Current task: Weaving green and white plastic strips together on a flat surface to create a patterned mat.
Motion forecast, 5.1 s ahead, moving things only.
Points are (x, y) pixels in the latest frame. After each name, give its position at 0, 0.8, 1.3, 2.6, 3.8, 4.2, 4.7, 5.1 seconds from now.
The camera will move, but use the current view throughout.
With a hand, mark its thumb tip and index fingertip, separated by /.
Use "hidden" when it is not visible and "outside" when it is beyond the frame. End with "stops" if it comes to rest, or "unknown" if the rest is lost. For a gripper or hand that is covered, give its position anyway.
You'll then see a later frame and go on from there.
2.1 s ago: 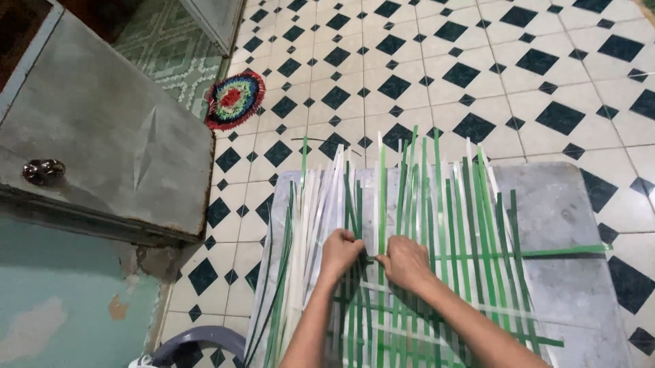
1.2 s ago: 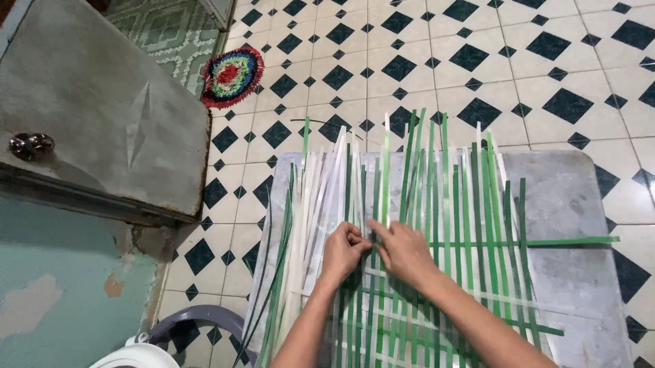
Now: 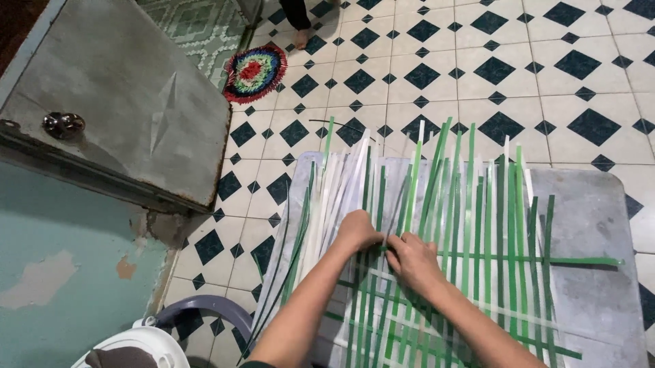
long green plastic weaving strip: (496, 257) (496, 258) (493, 257) (496, 258) (493, 258) (490, 259) (481, 258) (481, 259)
dark green plastic strip: (357, 268) (357, 268) (357, 268) (357, 268) (364, 240) (367, 245) (366, 250) (364, 255)
left hand: (381, 238)/(373, 233) (370, 240)/(379, 236) (366, 252)/(364, 257) (363, 255)/(369, 253) (374, 250)/(374, 249) (366, 248)/(371, 253) (356, 243)/(362, 246) (361, 258)/(359, 260)
right hand: (388, 253)/(390, 251) (382, 254)/(392, 250) (383, 252)/(393, 250) (381, 251)/(393, 250) (388, 252)/(393, 250) (385, 252)/(393, 249) (375, 246)/(376, 242) (372, 245)/(374, 248)

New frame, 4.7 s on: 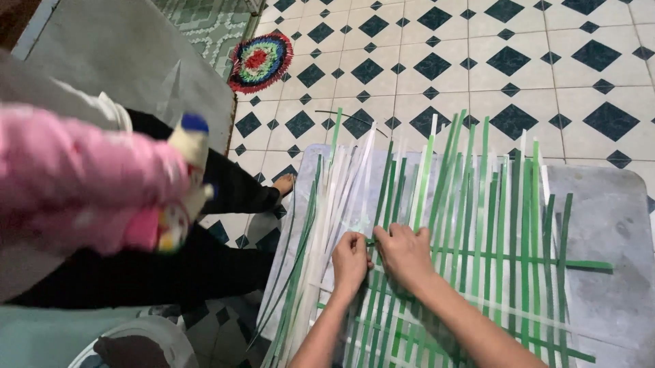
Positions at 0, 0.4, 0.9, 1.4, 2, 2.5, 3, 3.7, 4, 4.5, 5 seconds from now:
long green plastic weaving strip: (489, 256) (489, 256) (491, 256) (488, 256) (488, 260) (488, 260) (488, 260) (486, 262) (465, 251) stops
left hand: (360, 238)/(367, 241) (365, 253)/(363, 255) (364, 255)/(361, 255) (370, 256)/(366, 253) (360, 274)/(357, 262) (350, 306)/(352, 292) (357, 309)/(360, 305) (367, 250)/(370, 233) (404, 270)/(399, 240) (406, 264)/(404, 241) (459, 283)/(439, 249)
right hand: (380, 241)/(380, 238) (376, 240)/(379, 243) (378, 240)/(384, 240) (377, 243)/(382, 240) (604, 324)/(611, 317) (595, 366)/(608, 355) (575, 357)/(577, 340) (601, 265)/(603, 258) (573, 267)/(574, 261) (561, 273)/(564, 265) (478, 277)/(506, 265)

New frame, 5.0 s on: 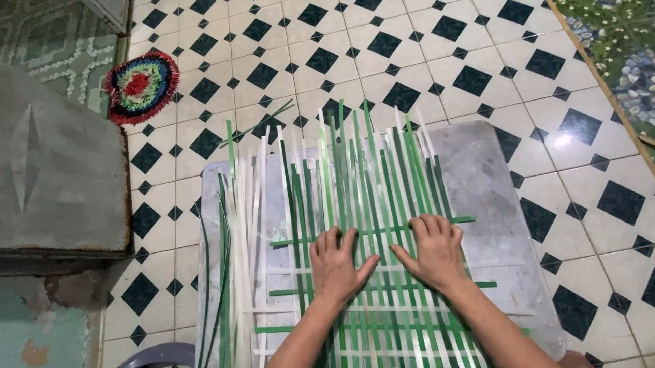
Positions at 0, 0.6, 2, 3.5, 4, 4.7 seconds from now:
long green plastic weaving strip: (374, 231) (381, 252) (374, 255) (384, 260) (387, 259) (378, 278)
left hand: (378, 258)/(354, 232) (377, 257)/(352, 239) (349, 270)/(320, 256) (316, 289)/(286, 257) (319, 284)/(292, 263) (315, 281)/(295, 260)
right hand: (393, 246)/(412, 228) (405, 236)/(416, 249) (364, 266)/(378, 252) (477, 259)/(488, 240) (472, 239)/(477, 239) (444, 232)/(436, 208)

